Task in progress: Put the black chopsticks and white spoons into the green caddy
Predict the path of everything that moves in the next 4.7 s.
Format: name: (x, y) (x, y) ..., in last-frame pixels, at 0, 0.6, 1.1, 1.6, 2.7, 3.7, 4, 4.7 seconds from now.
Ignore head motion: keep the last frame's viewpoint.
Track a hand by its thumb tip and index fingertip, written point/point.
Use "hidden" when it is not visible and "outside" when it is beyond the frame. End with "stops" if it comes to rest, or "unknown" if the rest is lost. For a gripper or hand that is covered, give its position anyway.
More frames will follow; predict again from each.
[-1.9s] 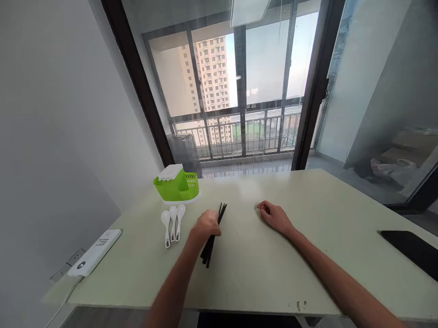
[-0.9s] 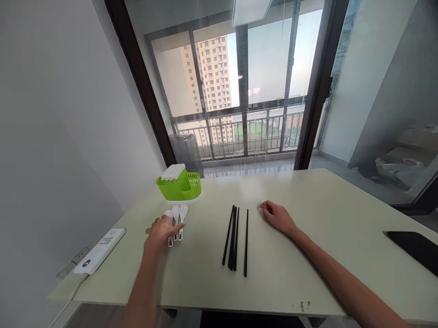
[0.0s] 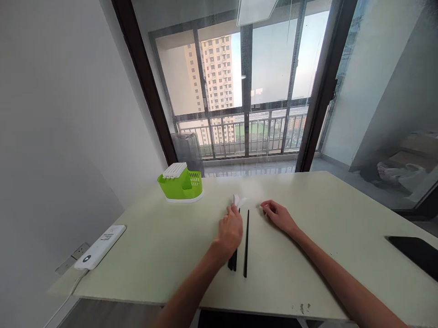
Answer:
green caddy: (181, 184) (181, 184) (181, 184) (190, 185) (250, 188) stops
white spoon: (237, 203) (257, 223) (275, 241) stops
white spoon: (236, 203) (255, 219) (270, 232) stops
white spoon: (235, 204) (265, 219) (260, 232) stops
left hand: (232, 220)/(234, 208) (269, 241)/(270, 229) (240, 200)/(232, 189) (188, 171)/(181, 171) (226, 188)/(226, 182) (207, 204)/(208, 204) stops
right hand: (264, 207)/(261, 208) (261, 206)/(259, 206) (265, 203)/(262, 204) (269, 202)/(267, 203) (272, 201)/(272, 190) (275, 202)/(281, 191) (275, 203)/(281, 192) (274, 203)/(278, 194)

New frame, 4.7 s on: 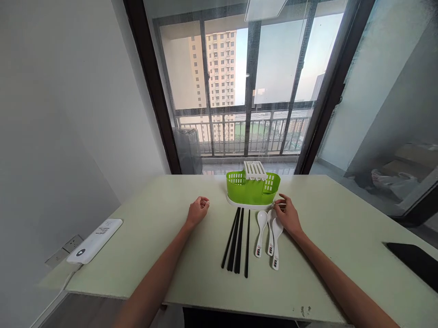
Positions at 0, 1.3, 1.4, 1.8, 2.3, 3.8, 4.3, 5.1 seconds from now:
pair of black chopsticks: (231, 238) (231, 238) (231, 238) (231, 238) (231, 238) (230, 238) (214, 219) (230, 205)
left hand: (209, 202)/(209, 202) (211, 202)/(211, 202) (211, 202)/(211, 202) (211, 202)/(211, 202) (211, 202)/(211, 203) (238, 227)/(230, 225) (222, 216)/(218, 216) (230, 206)/(235, 212)
right hand: (276, 204)/(279, 195) (276, 203)/(277, 197) (276, 203)/(277, 197) (275, 204)/(276, 198) (275, 204)/(277, 198) (276, 205)/(277, 200) (277, 204)/(279, 200) (239, 210)/(237, 207)

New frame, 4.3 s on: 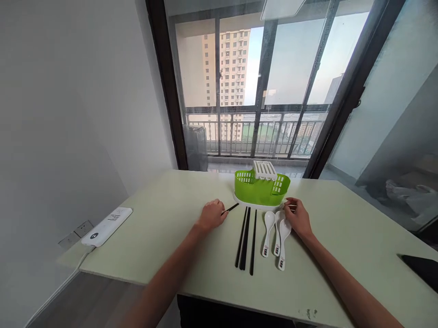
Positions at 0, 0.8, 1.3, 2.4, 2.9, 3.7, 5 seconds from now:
pair of black chopsticks: (220, 214) (239, 200) (222, 205) (221, 173) (238, 164) (241, 170) (216, 171)
left hand: (227, 212)/(224, 212) (238, 202)/(242, 208) (233, 199)/(240, 197) (221, 197)/(223, 197) (218, 196)/(222, 200) (219, 197)/(224, 203) (227, 204)/(228, 207)
right hand: (285, 205)/(287, 201) (248, 206)/(245, 204) (229, 191)/(231, 198) (245, 146)/(249, 153) (251, 142)/(254, 149) (252, 151)/(255, 148) (251, 252)/(254, 258)

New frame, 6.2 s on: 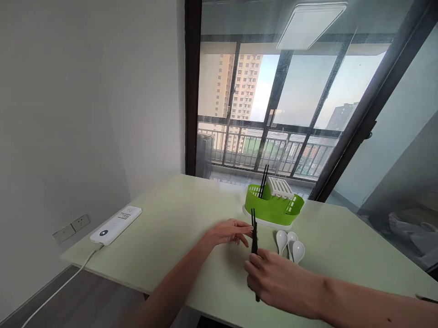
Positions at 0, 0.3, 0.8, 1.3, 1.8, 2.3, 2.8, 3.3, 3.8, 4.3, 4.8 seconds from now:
pair of black chopsticks: (255, 247) (253, 243) (238, 210) (241, 208) (245, 210) (252, 210) (254, 209) (252, 207) (250, 205) (257, 168) (261, 179)
left hand: (253, 230)/(256, 236) (253, 232)/(254, 236) (234, 201)/(235, 201) (246, 208)/(243, 208) (247, 214)/(246, 215) (248, 230)/(246, 228) (248, 233)/(246, 229) (248, 230)/(248, 228) (247, 227)/(247, 230) (237, 209)/(234, 209) (237, 211)/(236, 214)
right hand: (255, 281)/(261, 285) (252, 279)/(258, 284) (260, 239)/(257, 242) (253, 205)/(252, 197) (246, 191)/(249, 197) (254, 192)/(257, 199) (257, 193)/(261, 199) (259, 188)/(262, 194) (254, 188)/(257, 193) (266, 144)/(272, 149) (265, 158)/(268, 161)

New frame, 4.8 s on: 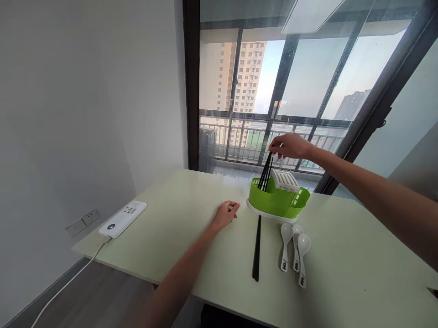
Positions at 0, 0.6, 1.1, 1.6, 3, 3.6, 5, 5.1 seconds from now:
pair of black chopsticks: (257, 248) (257, 248) (257, 248) (243, 242) (262, 213) (260, 208) (266, 176) (267, 174)
left hand: (240, 204)/(239, 207) (240, 206)/(239, 210) (240, 207)/(241, 212) (240, 207)/(241, 212) (264, 234)/(264, 234) (264, 232)/(263, 233) (256, 223)/(254, 221) (257, 223)/(255, 222)
right hand: (269, 150)/(272, 153) (270, 156)/(270, 154) (264, 216)/(254, 215) (256, 242)/(254, 240) (257, 207)/(261, 206) (259, 192)/(265, 198) (272, 156)/(273, 154) (273, 166)/(272, 166)

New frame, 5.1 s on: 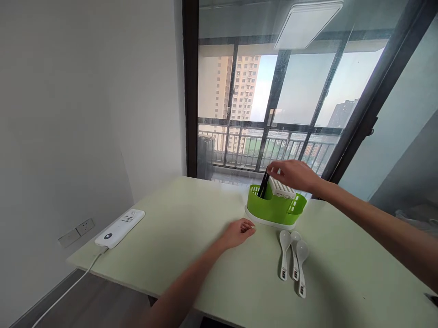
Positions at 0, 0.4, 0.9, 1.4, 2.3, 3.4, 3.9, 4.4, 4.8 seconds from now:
white spoon: (301, 267) (301, 267) (305, 265) (307, 233) (266, 194) (259, 191) stops
white spoon: (295, 254) (295, 254) (295, 254) (295, 254) (295, 254) (295, 254) (307, 251) (315, 247) (323, 213)
right hand: (270, 173)/(269, 173) (303, 229)/(302, 230) (303, 245)/(309, 256) (316, 211)/(313, 215) (272, 195)/(269, 194) (301, 234)/(301, 231) (300, 236)/(299, 232) (311, 231)/(308, 228) (324, 209)/(323, 204)

